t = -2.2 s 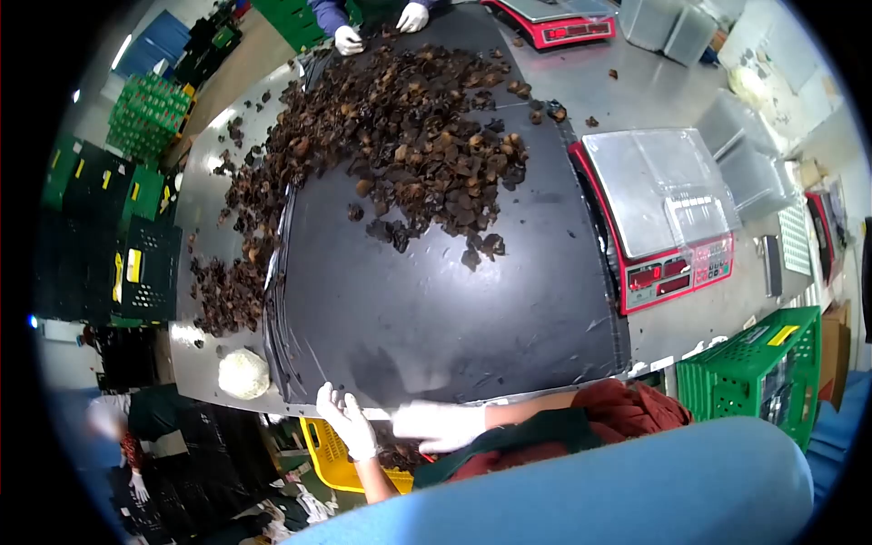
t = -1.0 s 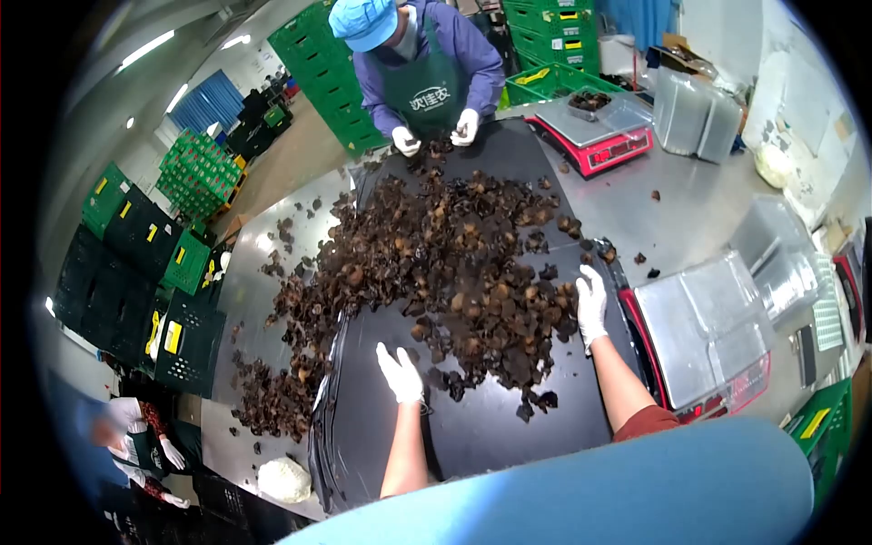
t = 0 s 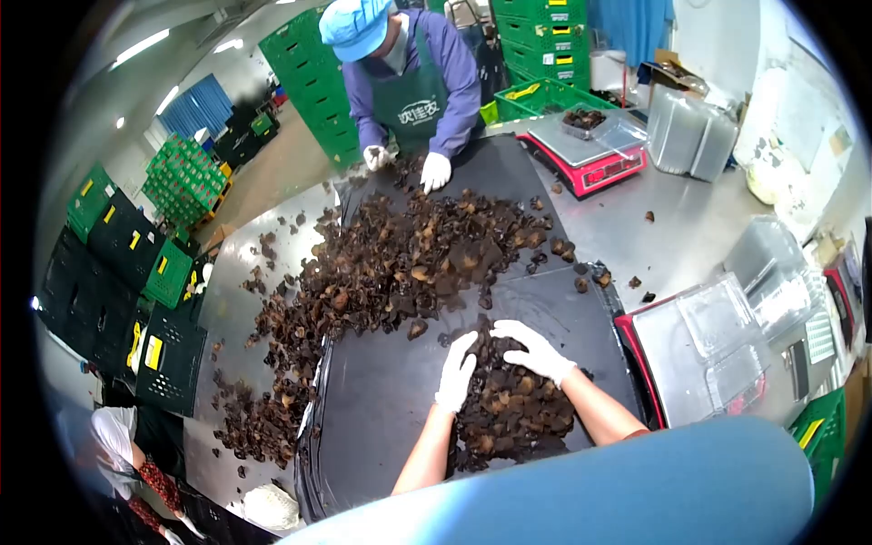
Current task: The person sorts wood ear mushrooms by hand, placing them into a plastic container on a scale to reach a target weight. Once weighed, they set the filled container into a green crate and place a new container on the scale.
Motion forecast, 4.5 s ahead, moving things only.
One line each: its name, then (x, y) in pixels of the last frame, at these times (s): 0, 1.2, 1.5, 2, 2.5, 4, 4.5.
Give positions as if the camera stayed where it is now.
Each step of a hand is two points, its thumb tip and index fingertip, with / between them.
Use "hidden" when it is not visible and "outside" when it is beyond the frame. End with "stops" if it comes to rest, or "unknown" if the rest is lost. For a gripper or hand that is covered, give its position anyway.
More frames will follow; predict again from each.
left hand: (475, 357)/(474, 336) (543, 537)/(539, 521) outside/(546, 533) (516, 543)/(511, 532) (529, 536)/(511, 520) (490, 534)/(490, 529) (538, 519)/(535, 502)
right hand: (503, 358)/(494, 336) (584, 522)/(576, 508) (574, 541)/(559, 526) (552, 480)/(539, 464) (550, 523)/(538, 506) (578, 510)/(570, 500) (558, 525)/(548, 501)

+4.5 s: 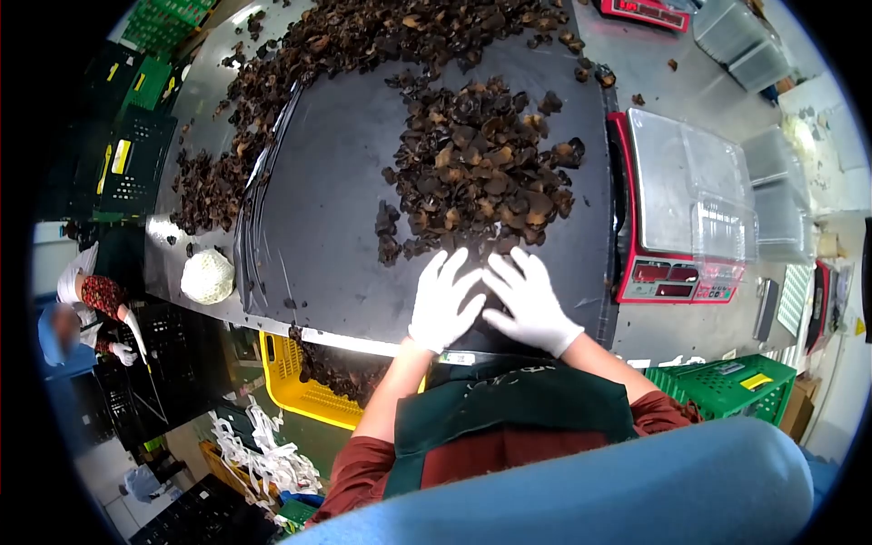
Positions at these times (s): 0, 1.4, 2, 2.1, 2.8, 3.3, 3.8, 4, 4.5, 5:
handful of wood ear mushrooms: hidden (473, 297) (500, 290) (512, 292) (727, 219) (728, 234) stops
small handful of wood ear mushrooms: hidden hidden hidden hidden hidden hidden hidden (512, 302) (512, 302) (525, 328)
left hand: (473, 296)/(474, 270) (476, 303)/(455, 273) (471, 269)/(484, 254) (454, 266)/(473, 254) (486, 287)/(490, 275) (469, 272)/(493, 255) (468, 277)/(465, 260) (473, 309)/(472, 302) (461, 306)/(450, 299) (487, 317)/(485, 311)
right hand: (493, 312)/(490, 272) (478, 316)/(464, 293) (511, 273)/(489, 274) (520, 287)/(495, 283) (726, 236)/(733, 210) (682, 265)/(685, 225) (515, 294)/(510, 278) (531, 319)/(527, 305) (521, 321)/(522, 299) (531, 311)/(522, 302)

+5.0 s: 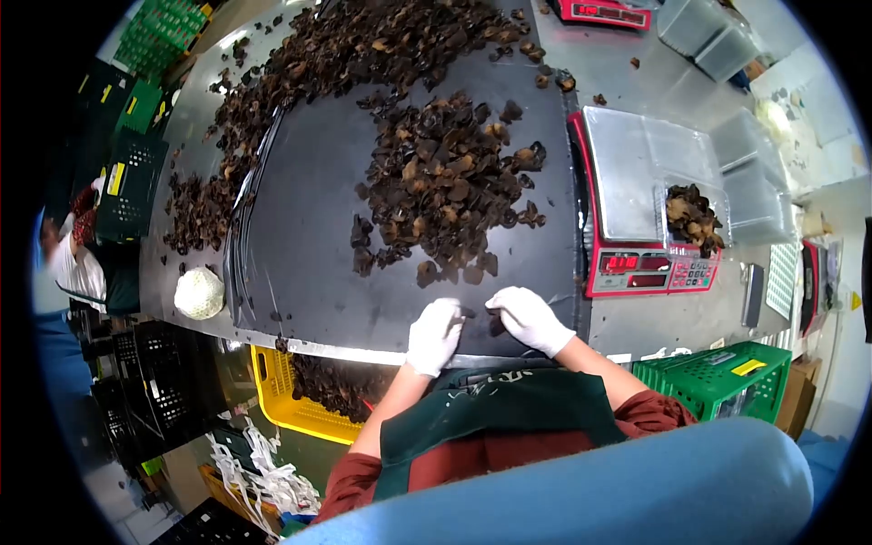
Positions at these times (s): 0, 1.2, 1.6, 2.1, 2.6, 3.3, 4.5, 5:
small handful of wood ear mushrooms: (484, 320) (745, 242) hidden hidden hidden hidden hidden hidden
left hand: (459, 319)/(456, 313) (571, 232)/(571, 214) (715, 220)/(717, 181) (701, 217)/(705, 177) (535, 232)/(542, 220) (672, 214)/(685, 190) (659, 203)/(655, 186) (656, 210)/(653, 188)
right hand: (501, 310)/(491, 302) (696, 263)/(702, 255) (736, 227)/(744, 202) (710, 224)/(720, 195) (738, 253)/(742, 231) (737, 248)/(739, 228) (728, 243)/(730, 236) (702, 234)/(712, 235)

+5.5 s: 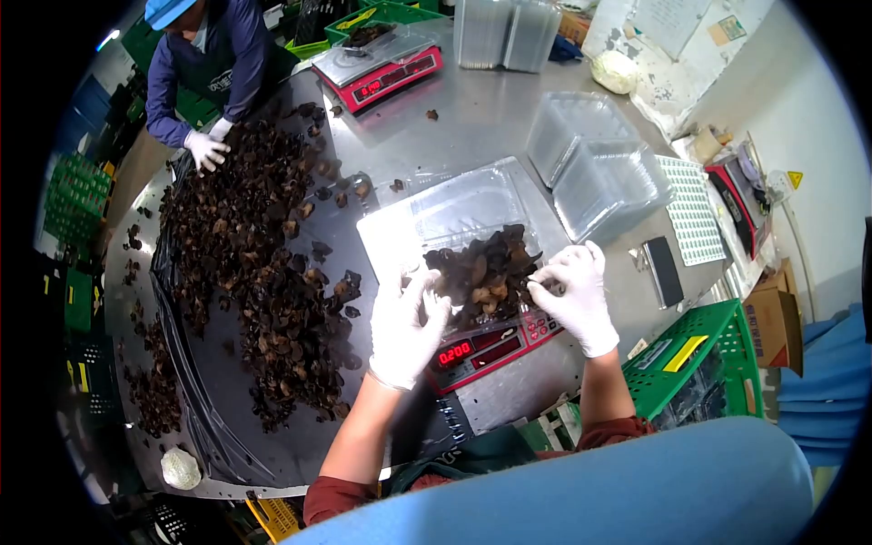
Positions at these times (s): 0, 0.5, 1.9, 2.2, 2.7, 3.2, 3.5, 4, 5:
left hand: (444, 302)/(434, 280) (419, 305)/(411, 288) (380, 348)/(374, 328) (426, 347)/(415, 317) (443, 346)/(433, 312) (419, 335)/(409, 305) (406, 330)/(397, 308) (417, 342)/(413, 317) (456, 387)/(455, 373)
right hand: (534, 286)/(541, 283) (559, 389)/(553, 385) (543, 459)/(553, 457) (543, 362)/(546, 352) (492, 288)/(494, 286) (540, 253)/(541, 253) (545, 249)/(550, 246) (517, 285)/(516, 278) (474, 380)/(473, 375)

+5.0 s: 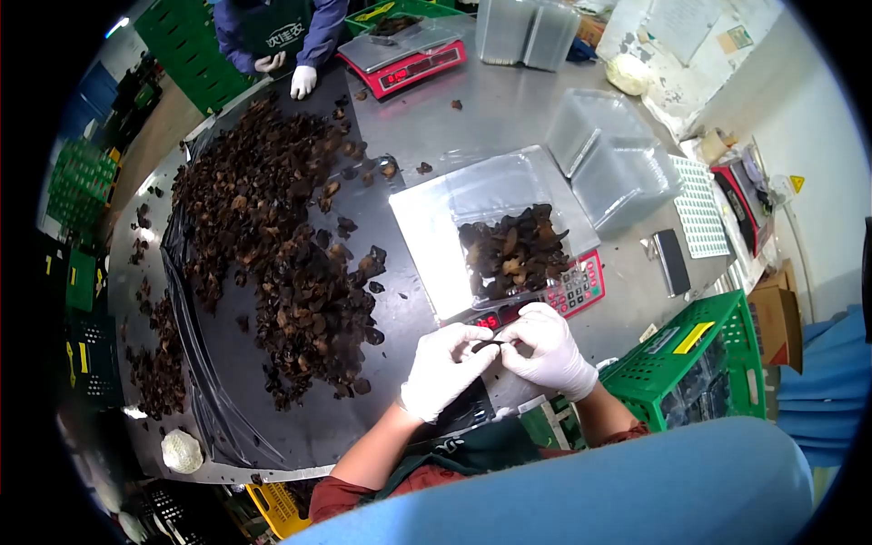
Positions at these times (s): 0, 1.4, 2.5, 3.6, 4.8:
clear plastic clamshell container: (511, 234) (511, 234) (509, 238) (504, 303) (701, 437)
handful of wood ear mushrooms: (515, 252) (515, 252) (515, 252) (507, 304) (703, 438)
left hand: (491, 350)/(489, 338) (493, 304)/(489, 270) (443, 297)/(441, 277) (455, 352)/(454, 320) (502, 398)/(511, 373)
right hand: (508, 345)/(508, 339) (561, 250)/(556, 239) (592, 198)/(585, 188) (560, 338)/(563, 328) (719, 453)/(709, 453)

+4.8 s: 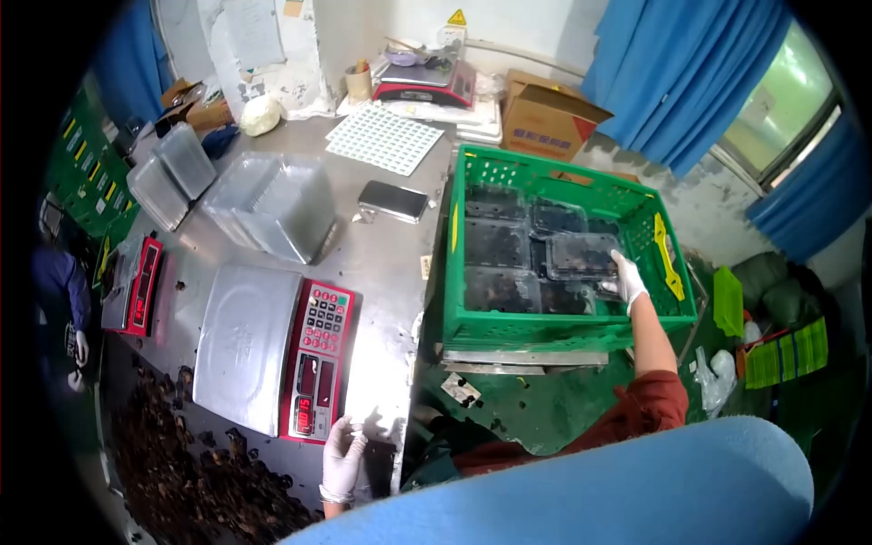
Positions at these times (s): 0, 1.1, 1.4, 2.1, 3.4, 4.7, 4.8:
clear plastic clamshell container: hidden (270, 201) (216, 228) (248, 358) stops
left hand: (364, 438)/(352, 417) (342, 520)/(326, 511) (344, 536)/(331, 530) (299, 515)/(280, 514) outside outside outside
right hand: (609, 249)/(605, 256) (287, 207)/(284, 198) (232, 245)/(230, 233) (289, 487)/(267, 488) (320, 525)/(312, 527) (298, 540)/(297, 533) (298, 542)/(298, 535)

